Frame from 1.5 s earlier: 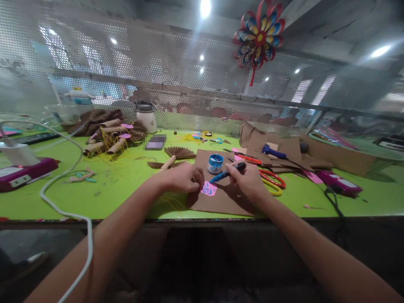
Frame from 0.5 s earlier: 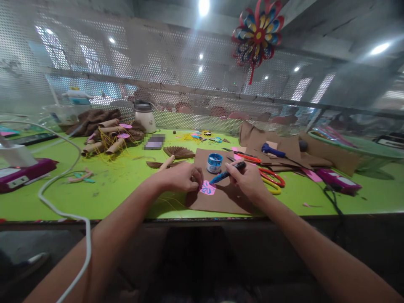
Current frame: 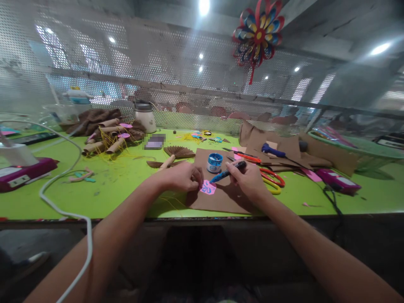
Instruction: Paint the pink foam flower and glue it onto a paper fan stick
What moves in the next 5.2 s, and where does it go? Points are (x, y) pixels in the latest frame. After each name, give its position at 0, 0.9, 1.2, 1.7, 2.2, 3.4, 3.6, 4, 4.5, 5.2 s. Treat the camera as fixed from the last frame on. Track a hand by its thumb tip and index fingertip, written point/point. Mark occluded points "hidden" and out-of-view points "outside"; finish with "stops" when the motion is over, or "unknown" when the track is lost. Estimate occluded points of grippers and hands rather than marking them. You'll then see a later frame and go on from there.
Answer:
blue and black paint pen: (228, 173) (228, 173) (227, 174) (225, 175) (228, 173) (238, 142) (238, 154) (228, 171) stops
right hand: (228, 164)/(230, 173) (227, 166)/(230, 176) (228, 165)/(229, 174) (226, 167)/(228, 175) (228, 166)/(229, 174) (239, 132)/(241, 142) (240, 143)/(241, 154) (226, 163)/(230, 174) stops

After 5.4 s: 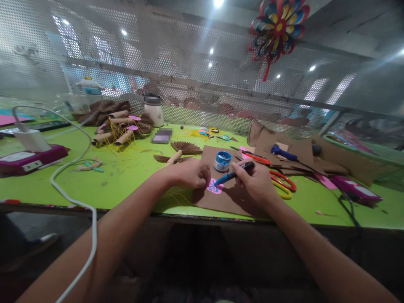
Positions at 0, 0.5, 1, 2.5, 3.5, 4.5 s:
blue and black paint pen: (234, 173) (235, 174) (245, 168) (259, 153) (252, 143) (227, 170)
left hand: (203, 183)/(208, 188) (203, 183)/(207, 188) (210, 187)/(218, 177) (206, 167)/(207, 161) (199, 183)/(201, 186) (197, 183)/(202, 185)
right hand: (234, 165)/(235, 173) (235, 165)/(236, 173) (248, 158)/(250, 171) (266, 143)/(263, 153) (257, 132)/(256, 144) (228, 160)/(229, 171)

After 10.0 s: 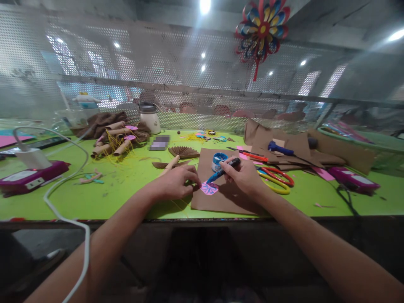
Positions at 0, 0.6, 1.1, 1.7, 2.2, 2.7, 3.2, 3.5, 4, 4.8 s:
left hand: (196, 188)/(201, 191) (196, 188)/(201, 191) (198, 189)/(201, 191) (198, 190)/(201, 190) (204, 198)/(200, 191) stops

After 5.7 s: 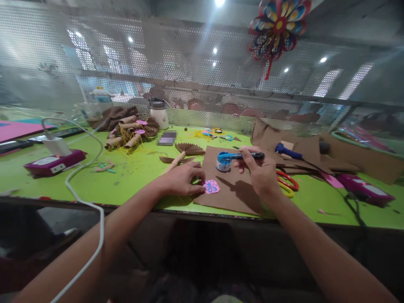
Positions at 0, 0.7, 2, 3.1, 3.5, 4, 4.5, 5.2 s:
pink foam flower: (211, 187) (210, 187) (207, 186) (207, 180) (207, 179) (215, 173) (221, 168) (221, 165)
blue and black paint pen: (242, 156) (251, 152) (216, 166) (218, 167) (216, 166) (237, 153) (240, 152) (243, 151)
left hand: (206, 191)/(203, 186) (206, 193)/(210, 175) (200, 177)/(205, 173) (199, 177)/(196, 162) (200, 178)/(197, 161) (207, 169)/(213, 151) (213, 164)/(219, 152) (217, 168)/(216, 170)
right hand: (245, 152)/(241, 151) (247, 153)/(243, 146) (211, 191)/(210, 181) (209, 182)/(210, 174) (209, 186)/(209, 176) (227, 166)/(225, 159) (230, 165)/(230, 157) (232, 162)/(232, 155)

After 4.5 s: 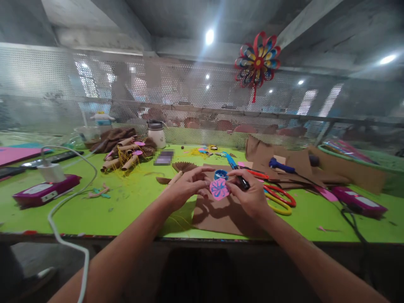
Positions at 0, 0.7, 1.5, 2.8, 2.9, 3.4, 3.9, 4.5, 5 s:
blue and black paint pen: (237, 171) (240, 170) (241, 164) (230, 169) (231, 169) (228, 168) stops
left hand: (211, 185)/(216, 171) (215, 188)/(214, 190) (212, 196)/(209, 196) stops
right hand: (228, 184)/(228, 177) (230, 181)/(230, 174) (241, 155)/(238, 162) (227, 162)/(231, 171) (230, 160)/(230, 169) (225, 165)/(226, 170) (229, 162)/(232, 169) (227, 164)/(230, 171) (227, 164)/(230, 171)

